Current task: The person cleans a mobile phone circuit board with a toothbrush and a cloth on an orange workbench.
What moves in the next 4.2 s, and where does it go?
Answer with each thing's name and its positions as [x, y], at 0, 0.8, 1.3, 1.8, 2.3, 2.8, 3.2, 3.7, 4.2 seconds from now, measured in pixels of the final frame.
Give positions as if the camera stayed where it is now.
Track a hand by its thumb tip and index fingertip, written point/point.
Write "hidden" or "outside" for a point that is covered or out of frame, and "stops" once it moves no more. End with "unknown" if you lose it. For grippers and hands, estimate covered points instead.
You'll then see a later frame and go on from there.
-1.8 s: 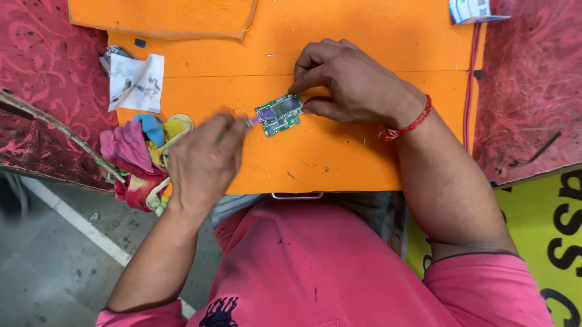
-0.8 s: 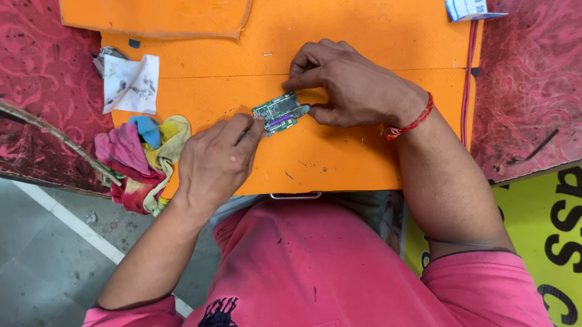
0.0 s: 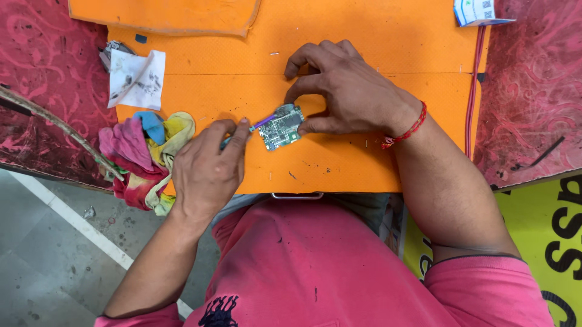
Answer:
purple toothbrush: [255, 126] [243, 141] [252, 150] [262, 158] [249, 148] [235, 138] [257, 152] [257, 145] [241, 134]
left hand: [243, 139]/[247, 123] [233, 157]/[233, 137] [234, 167]/[238, 146] [243, 178]/[248, 153] [233, 167]/[238, 153] [226, 150]/[227, 146] [240, 172]/[242, 150] [242, 164]/[246, 146] [230, 152]/[232, 140]
right hand: [302, 136]/[293, 104] [307, 137]/[286, 103] [305, 133]/[286, 109] [309, 131]/[290, 106] [307, 129]/[288, 105] [305, 132]/[284, 107] stops

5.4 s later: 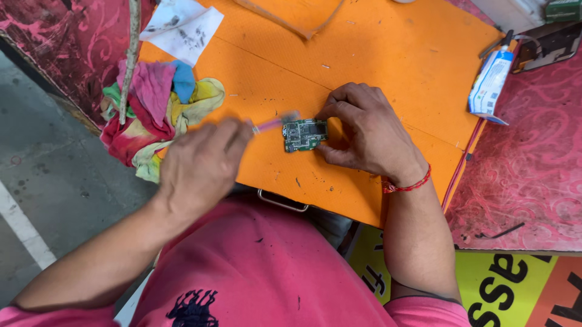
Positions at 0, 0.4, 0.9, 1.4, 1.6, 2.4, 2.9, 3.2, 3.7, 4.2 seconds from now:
purple toothbrush: [257, 128] [275, 150] [273, 138] [270, 132] [279, 143] [268, 139] [262, 140] [250, 117] [259, 120] [256, 122]
left hand: [235, 146]/[243, 131] [246, 166]/[264, 142] [249, 150]/[260, 134] [259, 139]/[257, 135] [257, 149]/[269, 134] [255, 143]/[262, 137] [246, 140]/[252, 137] [237, 125]/[245, 114] [246, 129]/[253, 118] [240, 127]/[248, 121]

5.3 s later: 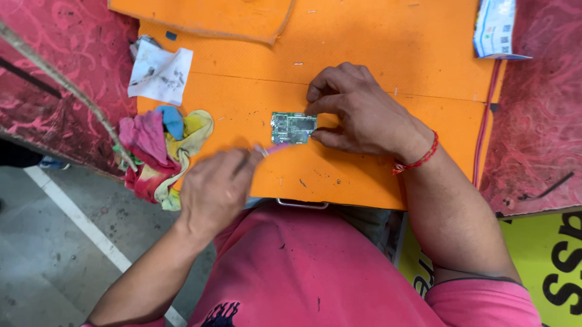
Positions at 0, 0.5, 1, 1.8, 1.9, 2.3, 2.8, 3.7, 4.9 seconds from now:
purple toothbrush: [266, 152] [263, 140] [262, 136] [249, 138] [264, 155] [245, 131] [248, 129] [246, 115] [245, 135]
left hand: [252, 159]/[258, 149] [251, 147]/[254, 140] [250, 145]/[252, 136] [239, 149]/[240, 141] [248, 165]/[256, 150] [233, 142]/[235, 137] [237, 138]/[239, 134] [225, 125]/[235, 112] [233, 146]/[235, 140]
right hand: [319, 139]/[309, 118] [319, 140]/[309, 119] [320, 141]/[309, 119] [322, 140]/[312, 119] [320, 139]/[309, 115] [314, 139]/[298, 111] [318, 131]/[306, 113] [317, 129]/[306, 110] [307, 143]/[293, 114]

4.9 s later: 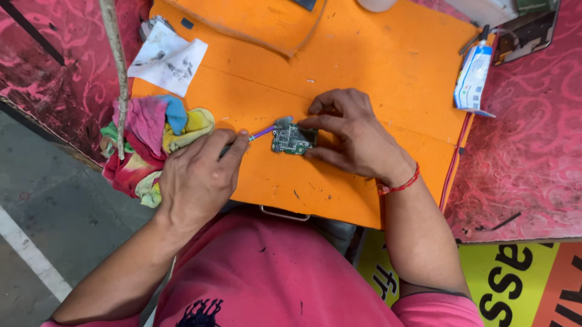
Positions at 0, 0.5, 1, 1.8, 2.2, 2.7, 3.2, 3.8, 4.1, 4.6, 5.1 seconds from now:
green phone circuit board: [294, 139] [296, 137] [295, 139] [289, 142] [291, 150] [291, 151] [291, 144] [283, 155] [292, 159] [258, 165] [261, 160]
purple toothbrush: [254, 137] [255, 141] [254, 135] [265, 146] [265, 145] [262, 146] [253, 150] [247, 170] [239, 181] [315, 198] [290, 190]
left hand: [239, 145]/[242, 139] [237, 153]/[247, 137] [236, 144]/[244, 133] [251, 151]/[258, 142] [251, 152]/[263, 140] [249, 156]/[255, 143] [242, 160]/[250, 144] [236, 189]/[241, 168] [244, 196]/[254, 187] [247, 187]/[236, 140] [257, 182]/[241, 157]
right hand: [309, 156]/[303, 126] [316, 148]/[308, 126] [318, 151]/[308, 126] [316, 150]/[311, 128] [318, 155]/[310, 138] [319, 156]/[309, 139] [317, 156]/[313, 137] [308, 166]/[319, 145] [288, 188]/[292, 149] [324, 220]/[319, 198] [307, 229]/[293, 193]

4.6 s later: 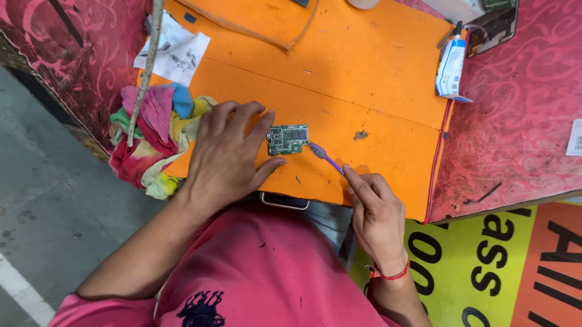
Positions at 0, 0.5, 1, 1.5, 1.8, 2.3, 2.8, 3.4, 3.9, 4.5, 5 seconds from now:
green phone circuit board: [288, 139] [291, 135] [294, 140] [296, 141] [297, 138] [302, 138] [302, 138] [301, 142] [311, 139] [318, 141] [316, 144]
purple toothbrush: [341, 170] [317, 164] [318, 145] [311, 164] [308, 163] [311, 169] [317, 168] [333, 162] [329, 160] [347, 139] [338, 149]
left hand: [279, 161]/[268, 115] [289, 156]/[273, 132] [291, 161]/[277, 134] [292, 161]/[279, 132] [288, 162]/[284, 120] [292, 160]/[283, 111] [291, 163]/[284, 114] [291, 165]/[288, 122] [305, 160]/[303, 112] [302, 159]/[317, 109] [303, 161]/[316, 107]
right hand: [351, 190]/[345, 169] [336, 199]/[321, 165] [341, 196]/[325, 160] [339, 194]/[316, 165] [340, 186]/[316, 156] [333, 205]/[318, 171] [333, 202]/[318, 168] [345, 188]/[331, 158] [345, 192]/[332, 163] [358, 150]/[343, 137] [354, 165]/[329, 147]

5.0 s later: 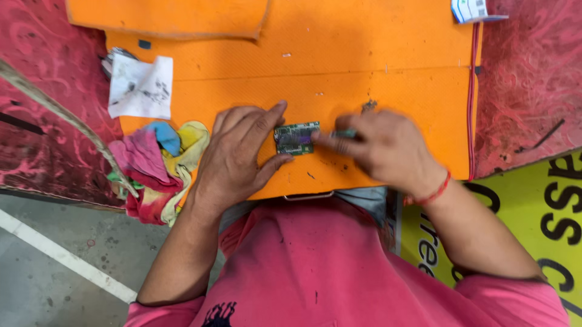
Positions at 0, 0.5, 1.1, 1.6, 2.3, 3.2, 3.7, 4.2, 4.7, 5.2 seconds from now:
purple toothbrush: [326, 136] [317, 150] [319, 149] [333, 158] [329, 137] [310, 161] [313, 157] [323, 147] [336, 135] [312, 146]
left hand: [290, 160]/[281, 102] [289, 157]/[287, 106] [297, 158]/[281, 117] [297, 157]/[283, 116] [296, 158]/[284, 120] [291, 159]/[277, 118] stops
right hand: [350, 148]/[314, 138] [356, 153]/[318, 137] [360, 179]/[322, 144] [342, 194]/[335, 151] [354, 179]/[338, 140] [348, 179]/[318, 145] [352, 180]/[323, 144] [350, 172]/[327, 136] [358, 180]/[332, 143] [341, 181]/[310, 150]

